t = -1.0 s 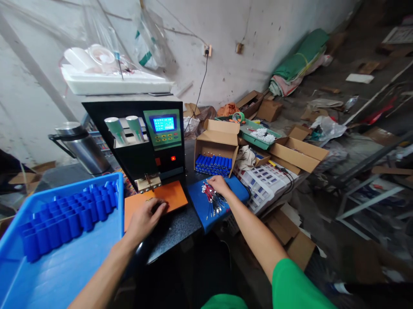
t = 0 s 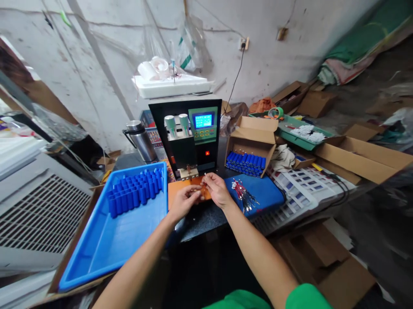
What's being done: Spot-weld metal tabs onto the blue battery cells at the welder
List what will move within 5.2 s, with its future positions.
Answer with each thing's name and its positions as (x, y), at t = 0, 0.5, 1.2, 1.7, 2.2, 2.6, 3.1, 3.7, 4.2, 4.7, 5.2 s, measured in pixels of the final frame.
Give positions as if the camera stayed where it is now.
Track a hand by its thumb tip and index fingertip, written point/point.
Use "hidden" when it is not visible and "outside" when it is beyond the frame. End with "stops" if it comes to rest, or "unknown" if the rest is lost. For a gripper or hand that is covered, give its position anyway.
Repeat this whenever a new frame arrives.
red and black wire lead with metal tabs: (203, 186) (201, 187) (200, 188) (197, 188) (196, 196) (198, 196) (200, 191) (203, 187) (197, 181) stops
blue battery cell: hidden hidden hidden hidden hidden (142, 196) (159, 189) (190, 186) stops
left hand: (202, 191)/(202, 189) (205, 197)/(203, 198) (203, 193)/(201, 201) (198, 190)/(196, 195) (185, 203)/(186, 208) (147, 206)/(143, 191) (167, 191)/(162, 187) (198, 190)/(196, 190) (198, 188)/(197, 186) stops
right hand: (205, 177)/(205, 180) (203, 178)/(202, 181) (203, 177)/(202, 181) (199, 182)/(198, 186) (197, 193)/(199, 195) (196, 192)/(197, 196) (200, 185)/(201, 189) (202, 180)/(203, 184) (197, 178)/(196, 182) stops

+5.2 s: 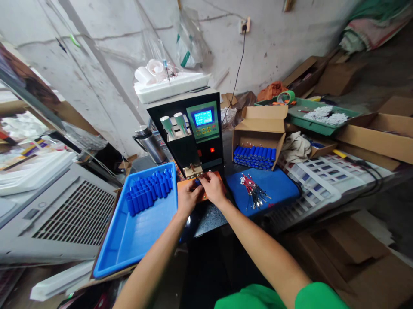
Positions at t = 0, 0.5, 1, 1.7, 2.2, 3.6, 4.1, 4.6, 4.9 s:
red and black wire lead with metal tabs: (200, 178) (200, 178) (201, 179) (208, 185) (202, 190) (212, 183) (208, 182) (201, 178) (200, 179)
left hand: (202, 185)/(204, 182) (202, 186)/(203, 183) (203, 185)/(203, 182) (202, 195)/(202, 195) (203, 195)/(205, 198) (204, 185)/(202, 188) (204, 183)/(203, 181) stops
right hand: (200, 175)/(200, 177) (200, 175)/(200, 178) (201, 177)/(201, 180) (205, 177)/(208, 182) (201, 189)/(203, 189) (208, 176)/(211, 180) (206, 175)/(209, 179) (200, 176)/(203, 181) (199, 176)/(202, 182)

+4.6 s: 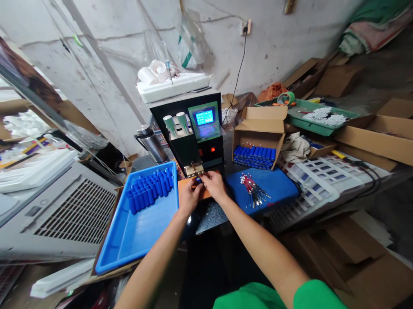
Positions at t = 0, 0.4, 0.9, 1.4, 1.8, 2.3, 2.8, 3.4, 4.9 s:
red and black wire lead with metal tabs: (201, 177) (200, 177) (200, 176) (199, 177) (200, 177) (200, 176) (209, 176) (220, 175) hidden
blue battery cell: (198, 180) (198, 182) (197, 181) (197, 182) (197, 181) (198, 181) (199, 182) (214, 176) hidden

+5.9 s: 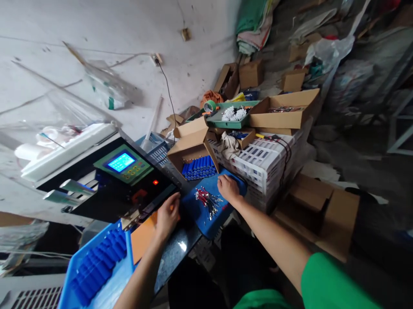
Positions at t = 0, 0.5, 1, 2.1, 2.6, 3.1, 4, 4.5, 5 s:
red and black wire lead with metal tabs: hidden hidden hidden hidden hidden hidden hidden (199, 194) (198, 183)
left hand: (178, 199)/(179, 194) (192, 170)/(193, 164) (196, 174)/(192, 162) unknown
right hand: (220, 180)/(218, 179) (219, 180)/(217, 179) (219, 182)/(217, 180) (221, 186)/(220, 183) (222, 185)/(222, 182) (227, 188)/(227, 185) (216, 184)/(218, 182) (197, 192)/(199, 189) (191, 176)/(195, 179)

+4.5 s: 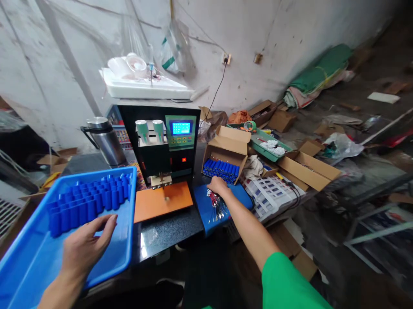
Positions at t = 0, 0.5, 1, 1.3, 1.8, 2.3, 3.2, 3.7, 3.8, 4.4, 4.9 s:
red and black wire lead with metal tabs: (209, 189) (220, 180) (195, 201) (173, 212) (159, 227) (169, 209) (180, 201) (170, 191) stops
blue battery cell: hidden hidden hidden hidden hidden (111, 204) (164, 196) stops
left hand: (116, 220)/(114, 218) (116, 218)/(114, 217) (158, 218)/(157, 212) (170, 215)/(172, 217) (156, 229)/(158, 235) (115, 215)/(115, 200) (170, 199)/(169, 196) stops
right hand: (209, 186)/(210, 185) (219, 171)/(219, 175) (203, 180)/(202, 183) (176, 196)/(175, 199) (158, 224)/(161, 227) (171, 208)/(173, 211) (179, 194)/(180, 197) (170, 190)/(169, 193) stops

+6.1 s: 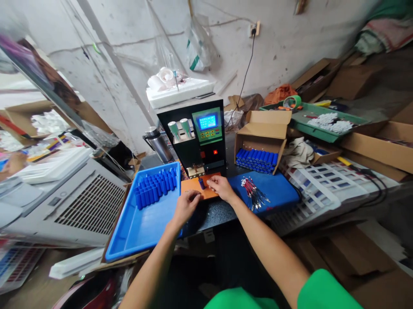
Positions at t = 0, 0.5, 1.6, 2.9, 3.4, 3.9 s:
red and black wire lead with metal tabs: (208, 185) (205, 188) (211, 182) hidden hidden (202, 178)
left hand: (200, 195)/(202, 196) (202, 194)/(203, 189) (205, 183)/(204, 186) stops

